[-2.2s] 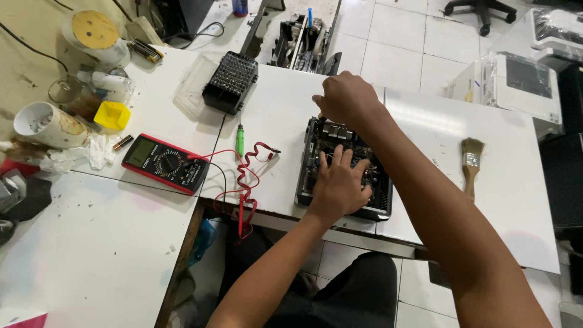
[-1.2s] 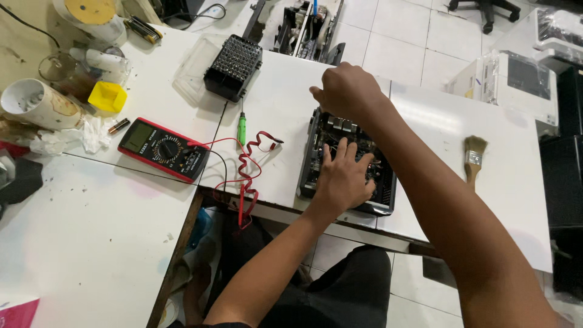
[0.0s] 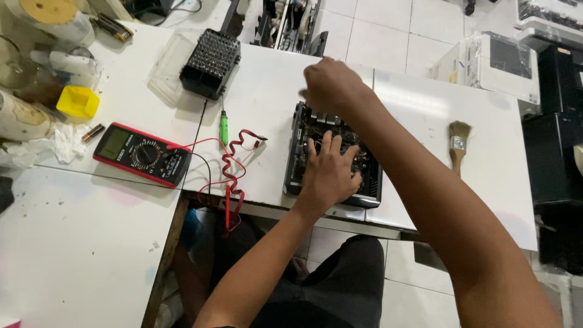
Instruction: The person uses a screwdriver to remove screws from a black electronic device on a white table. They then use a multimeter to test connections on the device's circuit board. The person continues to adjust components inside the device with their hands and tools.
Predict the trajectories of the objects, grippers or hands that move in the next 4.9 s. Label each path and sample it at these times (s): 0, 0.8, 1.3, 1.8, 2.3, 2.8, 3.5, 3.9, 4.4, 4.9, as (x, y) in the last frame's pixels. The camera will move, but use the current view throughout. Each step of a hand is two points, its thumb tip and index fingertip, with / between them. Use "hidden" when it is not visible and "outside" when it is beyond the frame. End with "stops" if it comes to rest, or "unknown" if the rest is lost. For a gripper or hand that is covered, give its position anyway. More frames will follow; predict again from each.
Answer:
left hand: (358, 174)/(356, 149) (360, 175)/(356, 149) (361, 175)/(358, 151) (361, 176)/(355, 154) (363, 175)/(358, 151) (363, 176)/(359, 150) (360, 174)/(357, 151) (361, 174)/(358, 150) (362, 171)/(360, 147) (360, 178)/(351, 176)
right hand: (301, 95)/(320, 103) (307, 116)/(305, 102) (335, 95)/(329, 93) (324, 98)/(319, 99) (318, 96)/(312, 98) (310, 92)/(325, 97) (315, 98)/(322, 96) (322, 93)/(324, 89) (314, 96)/(322, 97) (316, 127)/(330, 137)

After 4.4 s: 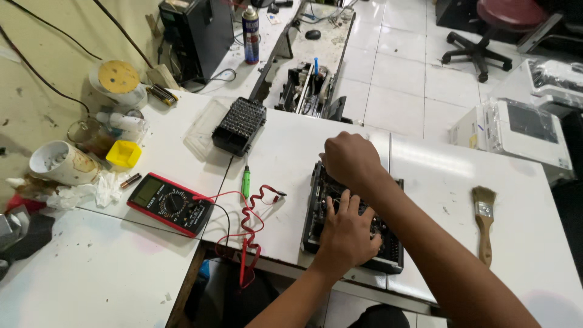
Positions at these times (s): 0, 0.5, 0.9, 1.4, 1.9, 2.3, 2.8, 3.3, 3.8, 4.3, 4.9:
yellow and black screwdriver: hidden hidden (433, 198) (411, 223) stops
grey and black precision screwdriver: hidden (404, 200) (404, 200) (404, 200) (404, 200) (465, 214) (457, 259) (447, 242) (458, 243) (444, 234) (420, 228)
left hand: (376, 235)/(374, 210) (375, 241)/(367, 239) (379, 239)/(375, 213) (377, 234)/(375, 208) (370, 231)/(369, 205) (370, 230)/(369, 206) (369, 231)/(368, 206) (370, 229)/(369, 204) (370, 230)/(367, 205) (384, 212)/(383, 191) (363, 200)/(367, 190)
right hand: (330, 161)/(337, 161) (332, 188)/(345, 199) (431, 210)/(436, 192) (408, 234)/(417, 216) (408, 217)/(420, 202) (472, 217)/(472, 214) (476, 259)/(471, 261) (459, 241)/(456, 242) (475, 242)/(470, 242) (490, 244)/(481, 243) (464, 240)/(454, 239)

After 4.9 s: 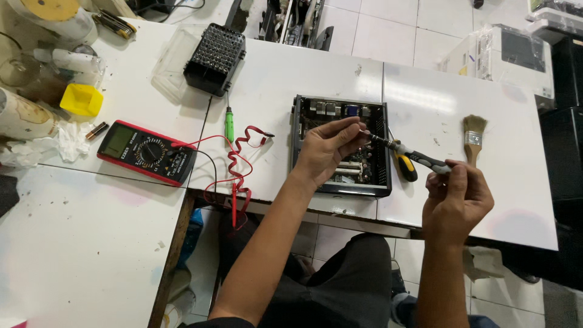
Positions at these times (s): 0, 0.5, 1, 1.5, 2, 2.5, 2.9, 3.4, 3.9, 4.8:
grey and black precision screwdriver: (414, 156) (408, 168) (412, 165) (415, 165) (417, 163) (429, 161) (425, 157) (423, 155) (431, 150) (429, 148)
red coiled cable: (233, 166) (233, 166) (233, 166) (233, 166) (233, 166) (233, 166) (233, 166) (233, 166) (245, 178) (248, 176)
left hand: (355, 131)/(359, 120) (339, 138)/(343, 132) (345, 138)/(349, 132) (351, 137)/(355, 133) (356, 134)/(358, 127) (349, 138)/(347, 118) (340, 159)/(357, 130) (342, 158)/(330, 128) (334, 168)/(303, 145) (364, 243)/(350, 184)
right hand: (457, 164)/(447, 165) (454, 183)/(447, 181) (455, 179)/(448, 176) (445, 172)/(432, 167) (454, 169)/(434, 159) (469, 170)/(447, 160) (467, 158)/(445, 158) (462, 155)/(443, 159) (469, 150)/(449, 152) (466, 149)/(447, 150)

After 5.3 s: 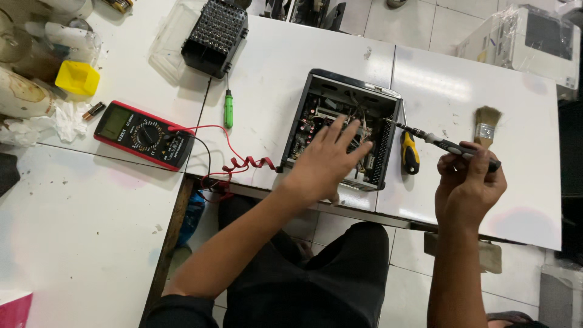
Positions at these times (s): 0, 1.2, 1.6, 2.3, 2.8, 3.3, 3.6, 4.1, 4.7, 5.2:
open black mini computer case: (343, 130) (342, 143) stops
grey and black precision screwdriver: (443, 144) (441, 143) (403, 114) (354, 95) (350, 92) (342, 82) (341, 81) (338, 82) (340, 77) (349, 90)
left hand: (333, 197)/(370, 140) (345, 201)/(365, 152) (347, 201)/(367, 152) (350, 194)/(367, 148) (351, 195)/(366, 152) (374, 182)/(344, 164) (331, 143)/(316, 130) (332, 136)/(327, 126) (332, 139)/(327, 117) (329, 165)/(328, 130)
right hand: (484, 148)/(464, 147) (483, 146)/(462, 146) (432, 108)/(420, 112) (363, 84)/(358, 89) (355, 81)/(350, 86) (340, 72)/(340, 78) (338, 70)/(338, 78) (338, 69)/(337, 75) (338, 66)/(338, 71) (352, 85)/(349, 84)

